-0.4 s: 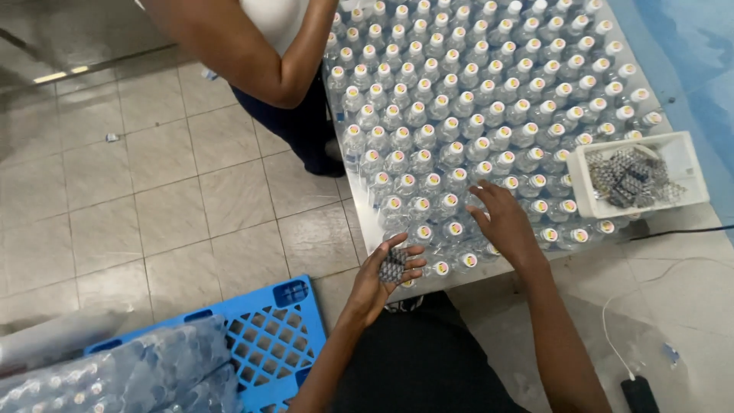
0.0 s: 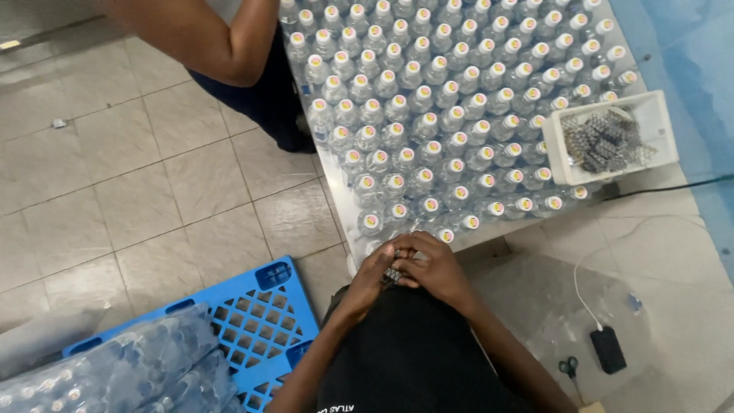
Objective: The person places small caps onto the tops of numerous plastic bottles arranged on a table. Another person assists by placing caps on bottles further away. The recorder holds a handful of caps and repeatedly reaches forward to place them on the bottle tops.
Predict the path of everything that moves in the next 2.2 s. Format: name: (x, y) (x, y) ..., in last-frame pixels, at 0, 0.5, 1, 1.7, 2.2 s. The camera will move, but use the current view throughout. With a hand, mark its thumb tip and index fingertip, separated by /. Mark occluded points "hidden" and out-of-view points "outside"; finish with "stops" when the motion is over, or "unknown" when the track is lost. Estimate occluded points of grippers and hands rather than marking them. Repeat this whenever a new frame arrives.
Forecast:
handful of small silver cap stickers: (393, 272) (410, 273) (395, 293) (367, 275) (352, 265)
left hand: (389, 244)/(405, 233) (409, 262)/(423, 247) (389, 285)/(408, 277) (437, 323)/(466, 311) (352, 250)/(363, 240)
right hand: (390, 263)/(391, 247) (422, 254)/(418, 238) (420, 156)/(416, 150) (429, 176)/(424, 171) (433, 181)/(417, 161)

